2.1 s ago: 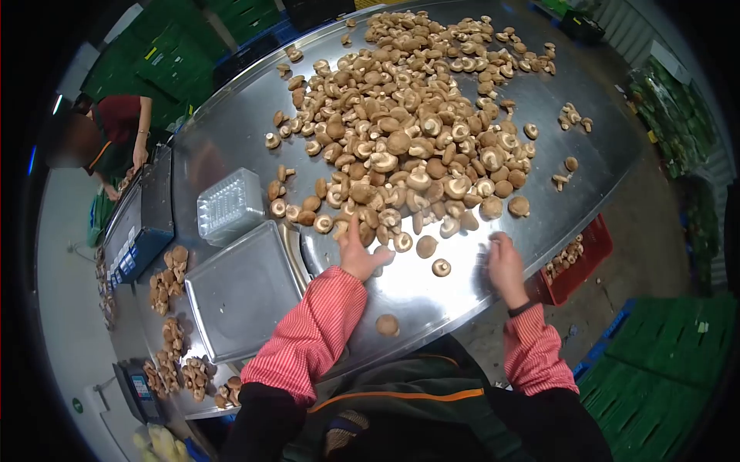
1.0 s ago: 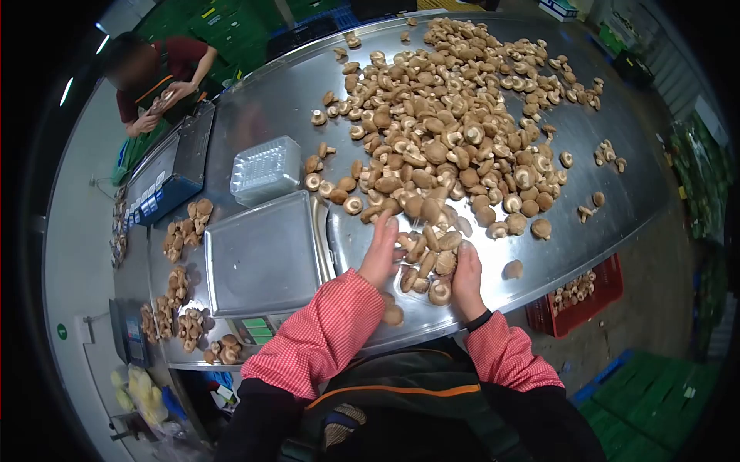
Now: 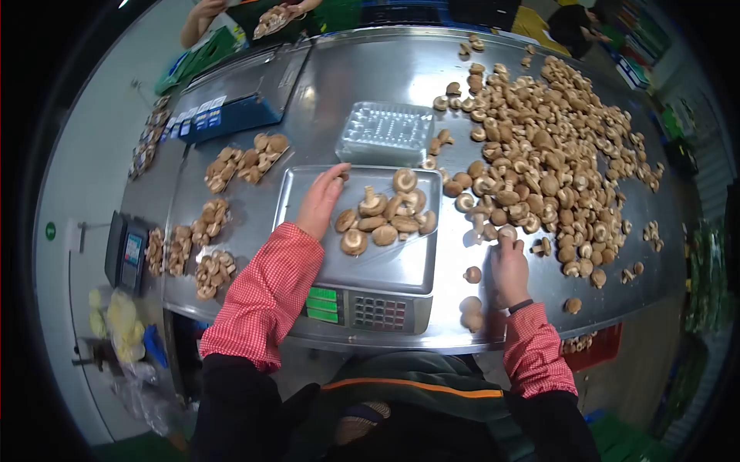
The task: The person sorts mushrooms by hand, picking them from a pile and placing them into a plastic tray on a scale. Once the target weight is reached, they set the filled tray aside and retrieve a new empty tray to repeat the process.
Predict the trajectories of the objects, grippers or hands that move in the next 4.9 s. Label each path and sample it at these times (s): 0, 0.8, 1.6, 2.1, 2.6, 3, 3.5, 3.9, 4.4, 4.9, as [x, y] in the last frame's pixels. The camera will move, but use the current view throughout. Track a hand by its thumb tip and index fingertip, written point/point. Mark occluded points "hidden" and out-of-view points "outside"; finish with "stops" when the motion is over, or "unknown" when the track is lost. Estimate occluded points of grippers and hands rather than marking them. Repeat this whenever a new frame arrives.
clear plastic tray: [387, 215] [387, 215] [387, 215] [387, 215] [382, 225] [368, 222] [296, 167] [251, 97] [245, 84] [245, 84]
clear plastic tray: hidden hidden hidden hidden hidden hidden [386, 128] [389, 128] [389, 131] [378, 185]
left hand: [338, 180]/[346, 166] [329, 230]/[330, 213] [370, 215]/[366, 185] [308, 198]/[308, 183] [340, 262]/[329, 253] [328, 251]/[324, 234] [268, 204]/[263, 189] [235, 128]/[229, 121] [244, 117]/[248, 117] [335, 182]/[341, 170]
right hand: [498, 252]/[503, 242] [362, 244]/[361, 234] [376, 262]/[366, 246] [399, 268]/[392, 239] [437, 222]/[437, 211] [431, 190]/[432, 175] [392, 154]/[397, 152] [396, 155]/[398, 153] [395, 156]/[399, 154] [388, 230]/[392, 225]

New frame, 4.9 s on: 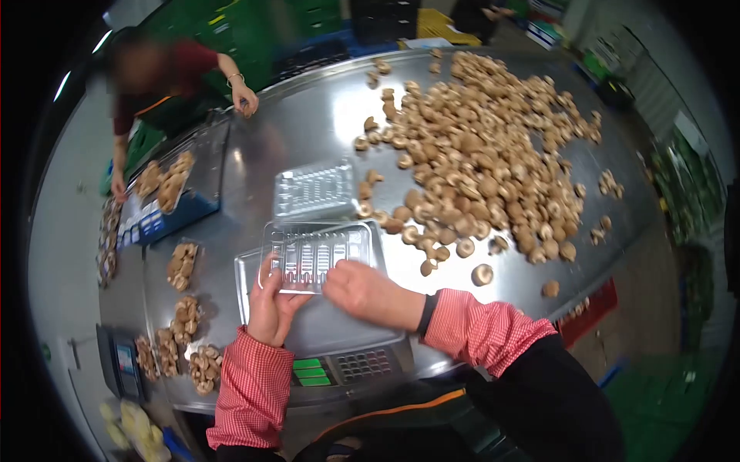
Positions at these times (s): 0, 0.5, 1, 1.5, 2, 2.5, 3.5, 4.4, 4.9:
clear plastic tray: [317, 256] [529, 291] [485, 253] [489, 246] [492, 268] [406, 268] [337, 288] stops
brown mushroom: hidden hidden hidden hidden hidden [484, 265] [400, 285] [357, 297] [357, 295]
left hand: [277, 268]/[281, 251] [430, 266]/[421, 212] [448, 263]/[443, 205] [500, 278]/[484, 229] [482, 275]/[455, 234] [405, 245]/[390, 225] [251, 294]/[254, 276] [323, 304]/[313, 291] [323, 298]/[313, 290]
right hand: [338, 298]/[340, 294] [534, 280]/[532, 273] [504, 247]/[501, 246] [498, 244]/[489, 240] [516, 258]/[503, 252] [445, 265]/[428, 276] [401, 296]/[407, 292] [371, 303]/[372, 296] [373, 295]/[371, 281]

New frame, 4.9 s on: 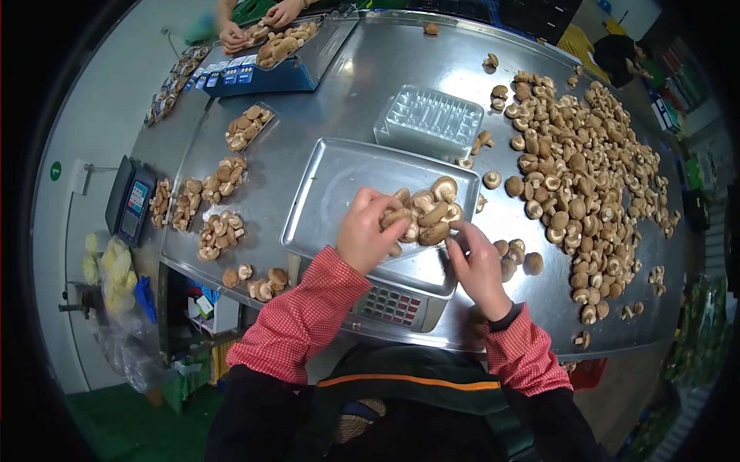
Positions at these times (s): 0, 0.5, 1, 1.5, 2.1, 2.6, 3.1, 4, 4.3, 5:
clear plastic tray: [419, 215] [419, 215] [419, 215] [419, 215] [419, 215] [419, 215] [418, 215] [340, 99] [355, 98] [364, 93]
left hand: [403, 219]/[397, 206] [402, 220]/[377, 175] [347, 217]/[336, 188] [371, 230]/[374, 215] [363, 221]/[364, 208] [322, 251]/[319, 234] [374, 256]/[362, 247] [302, 126]/[299, 109] [327, 116]/[325, 106] [310, 110]/[306, 100]
right hand: [451, 243]/[455, 229] [462, 234]/[470, 215] [476, 237]/[477, 225] [469, 253]/[468, 248] [463, 251]/[464, 246] [489, 247]/[486, 244] [467, 200]/[466, 192] [442, 146]/[449, 143] [444, 147]/[447, 146] [449, 147]/[450, 149]

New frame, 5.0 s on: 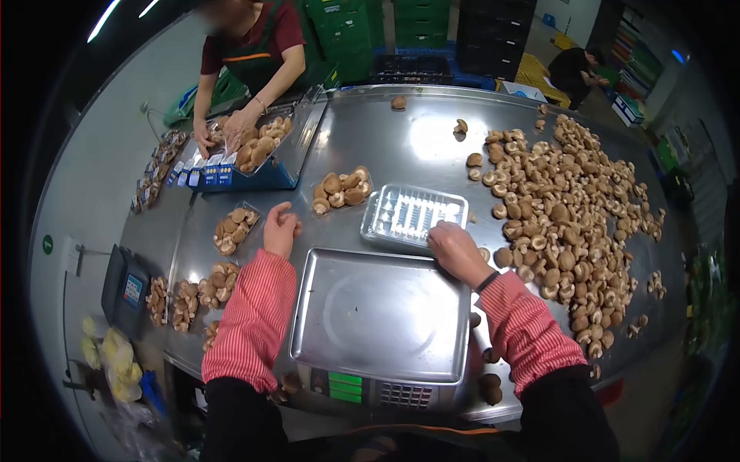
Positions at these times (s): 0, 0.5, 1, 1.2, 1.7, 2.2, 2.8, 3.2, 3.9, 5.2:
clear plastic tray: [421, 216] [443, 296] [611, 369] [622, 343] [576, 332] [572, 338] [490, 328] [422, 317] [415, 319] [415, 319]
left hand: [295, 217]/[289, 205] [423, 306]/[429, 295] [525, 352]/[530, 315] [547, 352]/[562, 315] [568, 355]/[578, 304] [563, 365]/[570, 316] [497, 310]/[482, 279] [425, 298]/[430, 274] [407, 282]/[404, 276] [395, 349]/[378, 320]
right hand: [437, 242]/[437, 244] [460, 354]/[470, 335] [628, 355]/[628, 350] [638, 343]/[639, 340] [590, 334]/[584, 331] [580, 341]/[570, 334] [519, 330]/[501, 329] [514, 324]/[522, 311] [508, 319]/[512, 294] [424, 312]/[419, 302]

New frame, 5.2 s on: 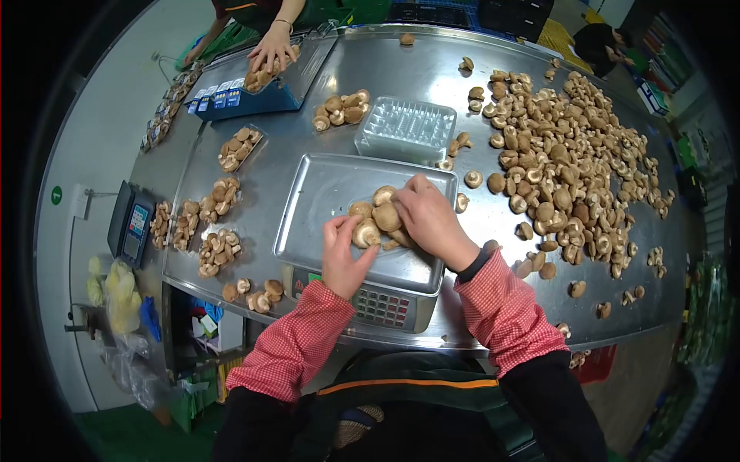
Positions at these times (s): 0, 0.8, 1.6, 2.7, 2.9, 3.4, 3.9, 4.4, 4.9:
clear plastic tray: [393, 219] [393, 219] [393, 219] [338, 187] [295, 147] [281, 154] stops
clear plastic tray: hidden hidden hidden [404, 122] [401, 122] [400, 122] [410, 125] [425, 217] [620, 303]
left hand: [372, 248]/[357, 215] [315, 248]/[313, 235] [358, 252]/[348, 247] [305, 218]/[301, 200] [269, 182]/[264, 167] [270, 183]/[263, 177] [256, 191]/[248, 184] [396, 213]/[398, 201] [465, 292]/[503, 243]
right hand: [400, 206]/[397, 195] [465, 242]/[466, 234] [419, 253]/[434, 248] [419, 152]/[423, 150] [421, 153]/[424, 152] [421, 154]/[422, 152] [422, 152]/[426, 153] [443, 270]/[458, 247] [629, 309]/[635, 301]

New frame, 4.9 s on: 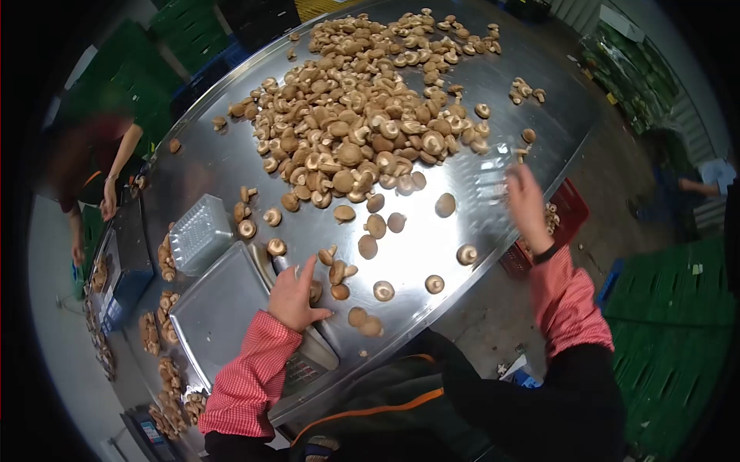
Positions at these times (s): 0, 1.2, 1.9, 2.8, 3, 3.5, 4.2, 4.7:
clear plastic tray: [486, 185] [376, 242] [317, 272] [218, 318] [218, 318] [218, 318] [231, 312] [226, 320]
brown mushroom with pale underside: hidden [402, 286] [402, 286] [308, 297] [228, 323] [242, 321] [242, 321] [234, 334]
left hand: [325, 316]/[313, 255] [389, 269]/[341, 233] [292, 253]/[277, 239] [193, 314]/[188, 292] [209, 308]/[200, 285] [197, 308]/[186, 292] [243, 357]/[235, 353] [227, 351]/[217, 342]
right hand: [510, 176]/[510, 161] [401, 230]/[391, 234] [341, 261]/[332, 262] [306, 307]/[309, 289] [241, 333]/[227, 322] [263, 329]/[261, 322] [352, 330]/[346, 312] [266, 272]/[265, 264]

